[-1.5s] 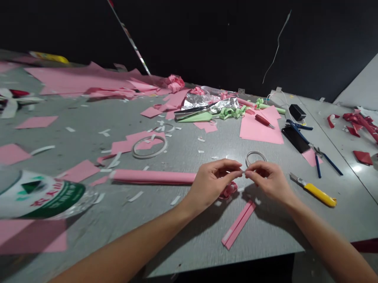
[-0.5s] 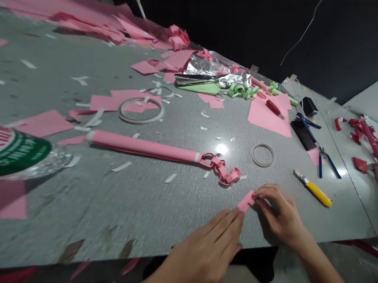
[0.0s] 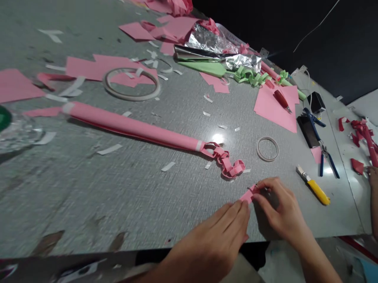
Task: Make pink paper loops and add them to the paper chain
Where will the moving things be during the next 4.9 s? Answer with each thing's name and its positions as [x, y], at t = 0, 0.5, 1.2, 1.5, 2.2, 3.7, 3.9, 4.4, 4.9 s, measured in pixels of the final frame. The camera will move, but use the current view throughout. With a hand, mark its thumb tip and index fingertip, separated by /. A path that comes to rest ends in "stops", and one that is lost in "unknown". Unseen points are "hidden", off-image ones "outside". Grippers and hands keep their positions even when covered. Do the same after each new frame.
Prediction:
folded pink paper strip: [246, 197] [248, 196] [248, 197] [248, 196] [248, 197] [246, 202] [249, 179] [251, 156] [254, 175]
left hand: [247, 231]/[249, 210] [248, 229]/[251, 207] [249, 228]/[253, 204] [249, 227]/[253, 204] [249, 227]/[252, 204] [245, 217]/[251, 207] [256, 183]/[245, 187] [265, 167]/[247, 167] [254, 162]/[246, 171]
right hand: [258, 194]/[256, 193] [255, 189]/[259, 196] [254, 188]/[259, 193] [255, 189]/[258, 194] [253, 187]/[261, 185] [261, 200]/[258, 205] [270, 179]/[264, 176] [257, 152]/[252, 158] [252, 162]/[248, 169]

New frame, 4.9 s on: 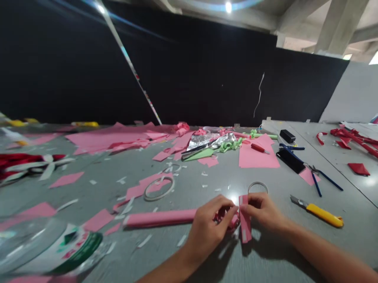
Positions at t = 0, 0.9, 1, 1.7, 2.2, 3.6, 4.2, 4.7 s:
folded pink paper strip: [245, 219] [242, 221] [242, 221] [242, 224] [243, 224] [243, 221] [243, 218] [250, 200]
left hand: [238, 207]/[237, 217] [237, 210]/[239, 215] [236, 211]/[239, 215] [237, 213]/[239, 218] [237, 211]/[238, 219] [229, 208]/[229, 215] [235, 207]/[237, 212] [238, 277]/outside
right hand: [236, 207]/[240, 215] [239, 214]/[242, 232] [239, 214]/[242, 233] [239, 216]/[244, 234] [240, 215]/[240, 229] [240, 213]/[240, 224] [240, 211]/[237, 222] [250, 191]/[248, 194]

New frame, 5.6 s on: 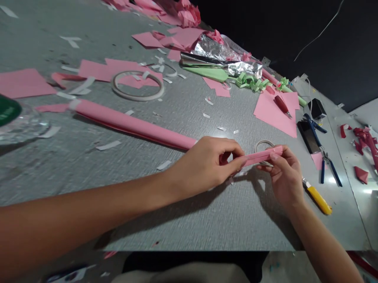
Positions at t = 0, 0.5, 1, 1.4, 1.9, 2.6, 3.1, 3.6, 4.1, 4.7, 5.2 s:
folded pink paper strip: [260, 157] [251, 176] [252, 184] [249, 181] [245, 179] [243, 181] [242, 182] [242, 182] [242, 183] [242, 184] [247, 180]
left hand: [247, 160]/[242, 169] [247, 166]/[244, 173] [248, 163]/[245, 178] [246, 158]/[244, 165] [246, 164]/[243, 171] [246, 166]/[240, 173] [247, 164]/[240, 173] [246, 165]/[241, 173] [247, 165]/[241, 172] [245, 165]/[243, 173] [248, 159]/[247, 164]
right hand: [272, 153]/[272, 152] [249, 170]/[247, 177] [249, 174]/[247, 179] [249, 171]/[246, 175] [249, 172]/[243, 173] [249, 173]/[239, 174] [249, 173]/[240, 175] [249, 173]/[241, 176] [249, 174]/[240, 175] [249, 174]/[241, 177] [251, 174]/[245, 176]

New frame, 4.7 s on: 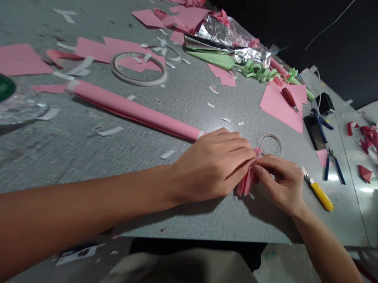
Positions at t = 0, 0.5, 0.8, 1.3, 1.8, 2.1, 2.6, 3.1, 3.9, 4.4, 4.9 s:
folded pink paper strip: [248, 177] [253, 174] [251, 178] [252, 176] [251, 178] [251, 176] [253, 177] [245, 184] [251, 157] [256, 160] [256, 160]
left hand: [252, 158]/[249, 166] [256, 152]/[254, 157] [254, 156]/[251, 167] [256, 155]/[252, 167] [257, 160]/[254, 173] [258, 159]/[254, 171] [259, 159]/[253, 170] [258, 167]/[253, 176] [255, 160]/[250, 164] [253, 165]/[249, 171] [250, 168]/[247, 172]
right hand: [255, 168]/[247, 170] [258, 167]/[251, 170] [255, 167]/[249, 171] [253, 167]/[250, 170] [253, 168]/[248, 170] [253, 169]/[249, 169] [253, 170]/[249, 169] [257, 167]/[256, 171] [258, 165]/[256, 166] [256, 171]/[256, 171] [254, 171]/[254, 172]

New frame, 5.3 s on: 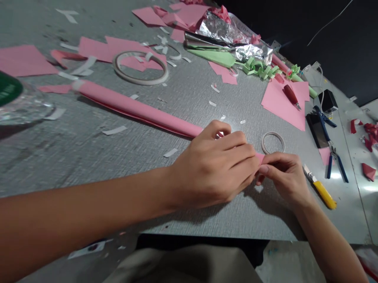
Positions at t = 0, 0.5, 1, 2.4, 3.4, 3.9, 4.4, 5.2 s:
folded pink paper strip: [259, 158] [260, 159] [260, 158] [261, 158] [248, 167] [248, 155] [249, 161] [259, 157]
left hand: [253, 166]/[249, 171] [254, 163]/[255, 168] [256, 161]/[256, 168] [257, 160]/[257, 166] [243, 157]/[249, 163] unknown
right hand: [256, 170]/[256, 170] [257, 169]/[256, 171] [259, 166]/[259, 169] [258, 167]/[258, 169] [258, 169]/[249, 165] [251, 164]/[247, 158] [253, 166]/[249, 160] [259, 168]/[256, 170]

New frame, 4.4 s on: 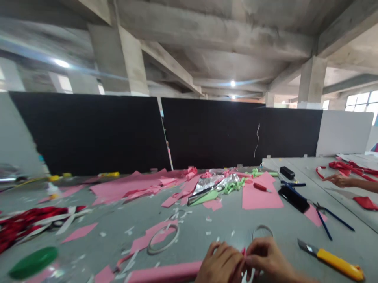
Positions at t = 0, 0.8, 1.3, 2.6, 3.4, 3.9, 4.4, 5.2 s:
folded pink paper strip: [242, 260] [243, 249] [244, 250] [240, 242] [243, 230] [245, 231] [243, 238] [251, 244]
left hand: [237, 257]/[243, 265] [241, 256]/[244, 259] [241, 256]/[245, 259] [234, 251]/[236, 256] [226, 233]/[231, 231] [232, 233]/[236, 237] [235, 236]/[238, 239] [243, 246]/[243, 242]
right hand: [243, 262]/[245, 261] [244, 259]/[246, 263] [244, 259]/[245, 261] [251, 242]/[253, 245] [260, 228]/[263, 230] [259, 219]/[256, 232] [251, 232]/[253, 239] [244, 248]/[248, 258]

